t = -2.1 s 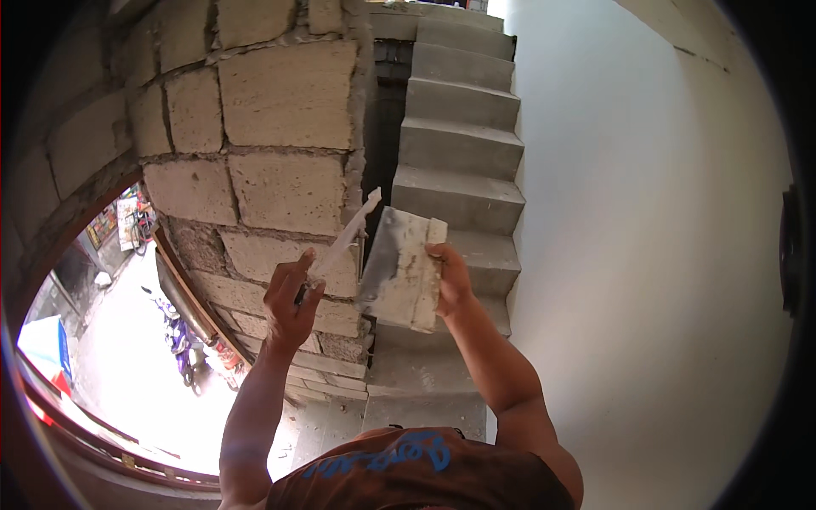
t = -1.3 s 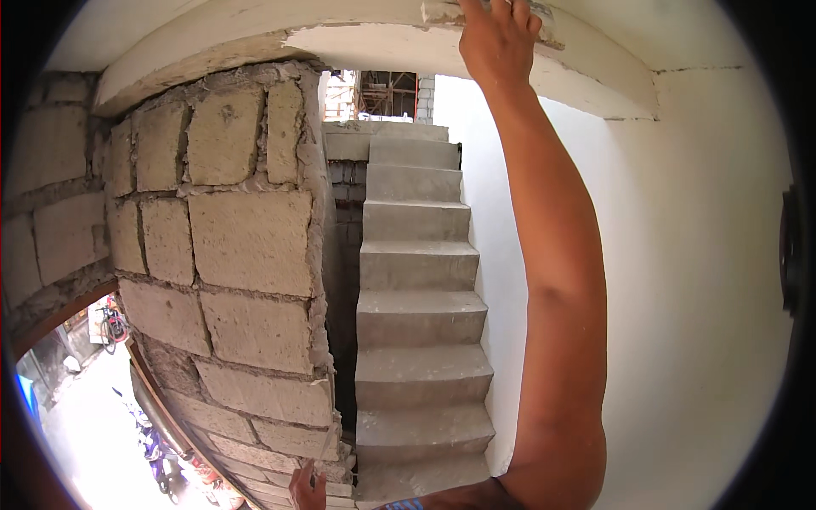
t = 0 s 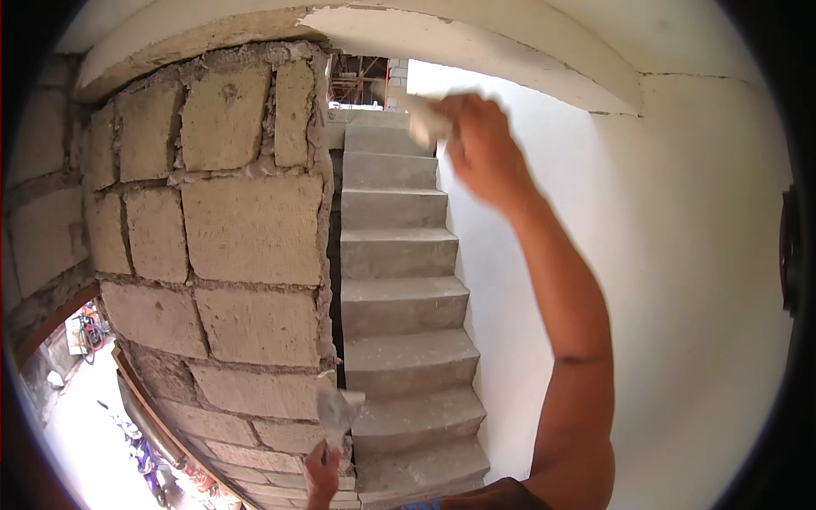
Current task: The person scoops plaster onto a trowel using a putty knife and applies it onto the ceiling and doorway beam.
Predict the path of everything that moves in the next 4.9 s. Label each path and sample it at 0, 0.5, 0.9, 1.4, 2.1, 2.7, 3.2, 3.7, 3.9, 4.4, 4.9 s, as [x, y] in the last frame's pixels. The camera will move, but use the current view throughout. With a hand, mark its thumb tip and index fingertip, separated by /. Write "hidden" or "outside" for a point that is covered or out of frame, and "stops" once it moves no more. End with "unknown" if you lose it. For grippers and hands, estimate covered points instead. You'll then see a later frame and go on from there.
putty knife with blue handle: [335, 418] [306, 389] [314, 380] [311, 463] [342, 458] [342, 451] [325, 436] [294, 380] [286, 396] [283, 377] [286, 471]
rectangular plastering trowel: [436, 120] [391, 333] [387, 360] [526, 20] [527, 12] outside [440, 81] [366, 344] [336, 353] [357, 372] outside
left hand: [334, 452]/[328, 444] [299, 427]/[310, 418] [302, 418]/[292, 396] [316, 464]/[303, 451] [350, 474]/[336, 461] [344, 472]/[331, 456] [328, 460]/[314, 447] [280, 406]/[292, 412] [273, 427]/[289, 427] [269, 419]/[257, 396] [294, 474]/[279, 460]
right hand: [452, 139]/[428, 107] [406, 348]/[393, 332] [413, 338]/[389, 331] [510, 18]/outside [500, 6]/outside outside [428, 83]/[403, 61] [368, 358]/[352, 339] [357, 363]/[338, 354] [374, 345]/[351, 337] outside

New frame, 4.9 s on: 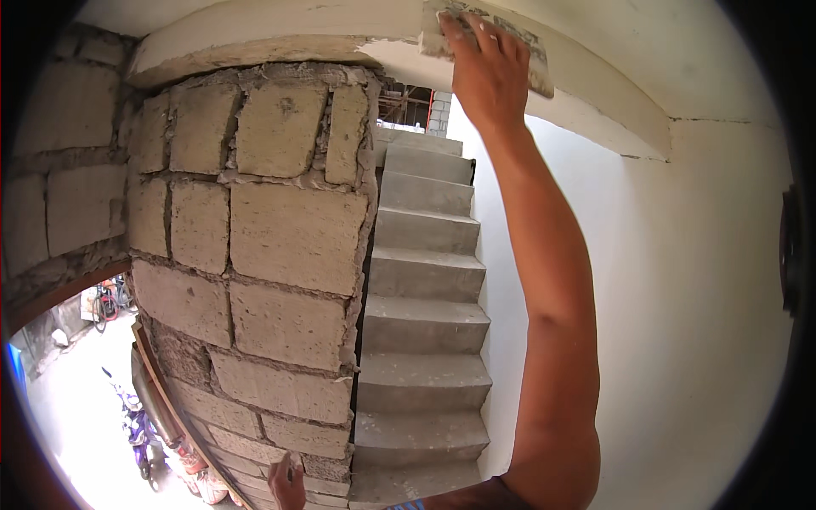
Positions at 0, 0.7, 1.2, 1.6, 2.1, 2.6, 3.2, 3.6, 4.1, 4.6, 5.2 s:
putty knife with blue handle: [293, 464] [330, 468] [326, 470] [315, 402] [322, 406] [331, 408] [348, 454] [355, 457] [361, 461] [333, 490] outside
rectangular plastering trowel: [486, 46] [464, 24] [467, 46] [336, 357] [412, 383] [466, 311] [559, 62] [557, 59] [573, 79] [396, 440] outside
left hand: [301, 469]/[288, 453] [329, 486]/[315, 471] [328, 479]/[317, 463] [306, 427]/[313, 429] [322, 442]/[316, 425] [313, 436]/[308, 417] [341, 476]/[339, 467] [347, 482]/[347, 475] [358, 479]/[353, 469] outside outside
right hand: [466, 51]/[448, 18] [445, 19]/[435, 4] [449, 56]/[424, 32] [377, 358]/[335, 358] [428, 384]/[416, 372] [494, 306]/[482, 285] [544, 55]/[537, 38] [539, 50]/[531, 33] [548, 72]/[534, 52] [387, 418]/[377, 419] outside

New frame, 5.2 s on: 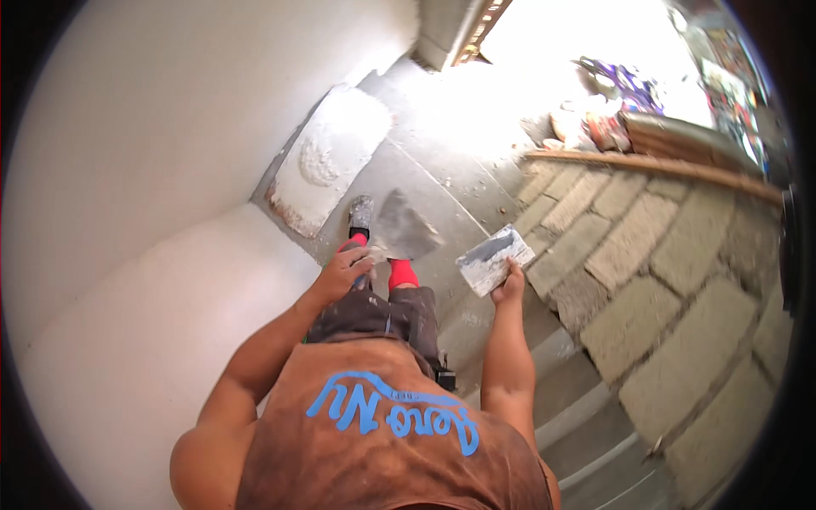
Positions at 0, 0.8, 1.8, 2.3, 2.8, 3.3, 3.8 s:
putty knife with blue handle: [395, 235] [337, 213] [269, 166] [310, 54] [529, 55] [664, 178] [670, 305]
rectangular plastering trowel: [495, 260] [350, 183] [316, 125] [444, 105] [661, 165] [676, 280] [630, 430]
left hand: [372, 265]/[380, 263] [337, 222]/[341, 227] [256, 196]/[270, 196] [301, 124]/[292, 91] [469, 55]/[500, 33] [630, 137]/[615, 156] [652, 289]/[639, 291]
right hand: [508, 257]/[502, 247] [349, 190]/[340, 186] [341, 137]/[307, 131] [498, 86]/[472, 71] [701, 207]/[691, 158] [645, 325]/[679, 296] [601, 420]/[644, 424]

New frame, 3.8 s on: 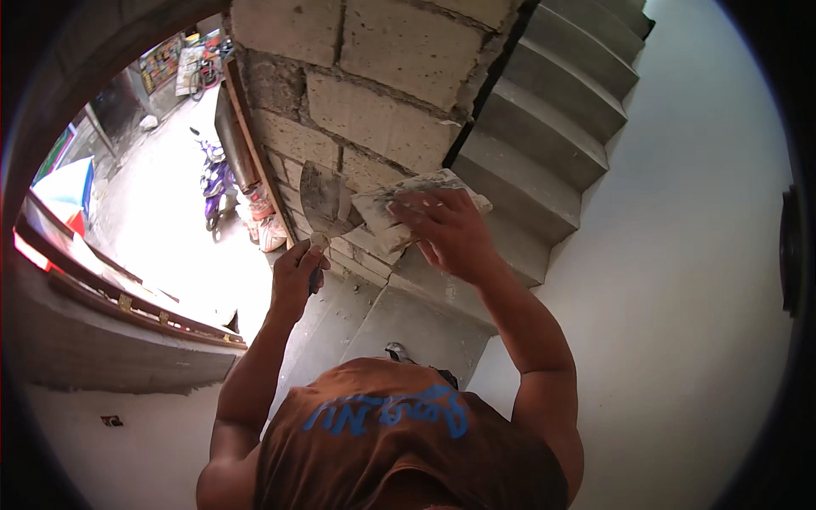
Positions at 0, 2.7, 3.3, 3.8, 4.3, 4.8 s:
putty knife with blue handle: [324, 217] [495, 166] [500, 178] [520, 188] [519, 205] [511, 210]
rectangular plastering trowel: [418, 208] [576, 187] hidden hidden hidden hidden
left hand: [316, 247]/[325, 249] [478, 194]/[479, 203] [483, 196]/[485, 205] [505, 206]/[507, 213] [503, 222]/[504, 223] [493, 228]/[494, 236]
right hand: [422, 236]/[402, 207] [567, 212]/[557, 185] unknown

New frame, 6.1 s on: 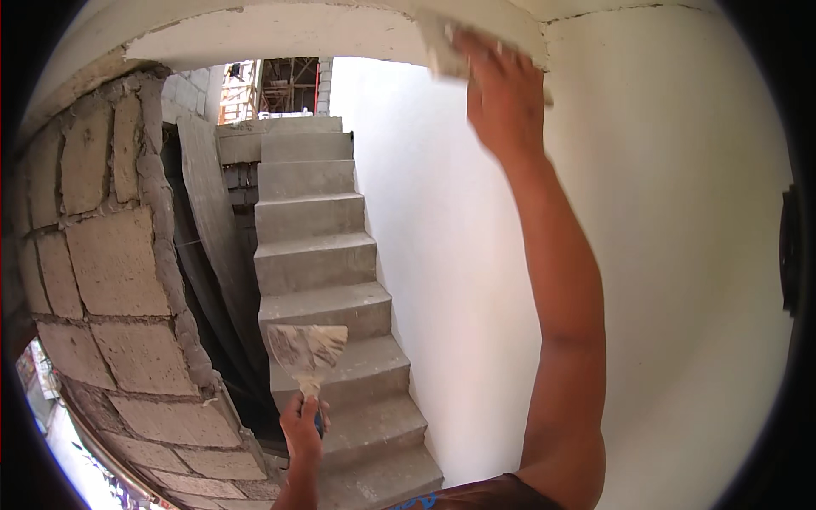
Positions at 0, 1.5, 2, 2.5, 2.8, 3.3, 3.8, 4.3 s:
putty knife with blue handle: [309, 365] [324, 406] [287, 410] [303, 410] [308, 436] [319, 438] [331, 448] [318, 424]
rectangular plastering trowel: [479, 54] [438, 74] [355, 379] [360, 394] [492, 147] [476, 4] [467, 0] [453, 52]
left hand: [310, 399]/[317, 397] [323, 430]/[330, 430] [277, 444]/[289, 442] [288, 437]/[282, 417] [301, 463]/[293, 447] [318, 462]/[307, 445] [331, 471]/[318, 455] [321, 453]/[312, 442]
right hand: [480, 76]/[454, 43] [445, 94]/[418, 67] [383, 389]/[359, 380] [381, 372]/[363, 371] [478, 180]/[488, 141] [468, 2]/outside [465, 1]/outside [476, 80]/[453, 49]

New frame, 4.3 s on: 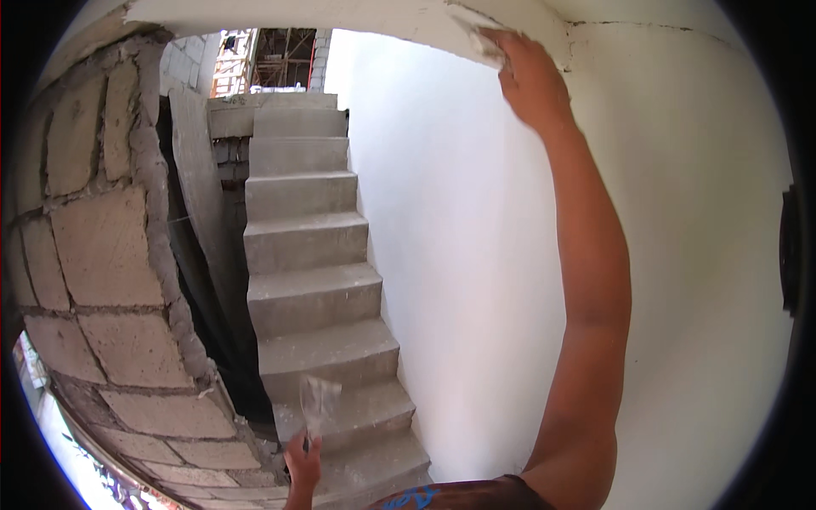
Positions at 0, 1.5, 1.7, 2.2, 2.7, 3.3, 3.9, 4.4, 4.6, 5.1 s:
putty knife with blue handle: [315, 411] [308, 404] [322, 407] [340, 409] [338, 414] [327, 441] [331, 455] [333, 450] [332, 450] [324, 459]
rectangular plastering trowel: [487, 42] [555, 62] [549, 25] [535, 16] [525, 7] [519, 13] outside outside outside outside
left hand: [318, 441]/[308, 429] [300, 432]/[293, 415] [315, 435]/[307, 419] [332, 435]/[324, 419] [332, 442]/[321, 426] [328, 467]/[310, 460] [339, 482]/[317, 472] [341, 476]/[322, 465] [339, 475]/[321, 463] [330, 484]/[310, 469]
right hand: [506, 73]/[487, 39] [547, 94]/[557, 47] [540, 27]/outside [517, 1]/outside [528, 18]/outside [511, 16]/outside outside outside outside outside

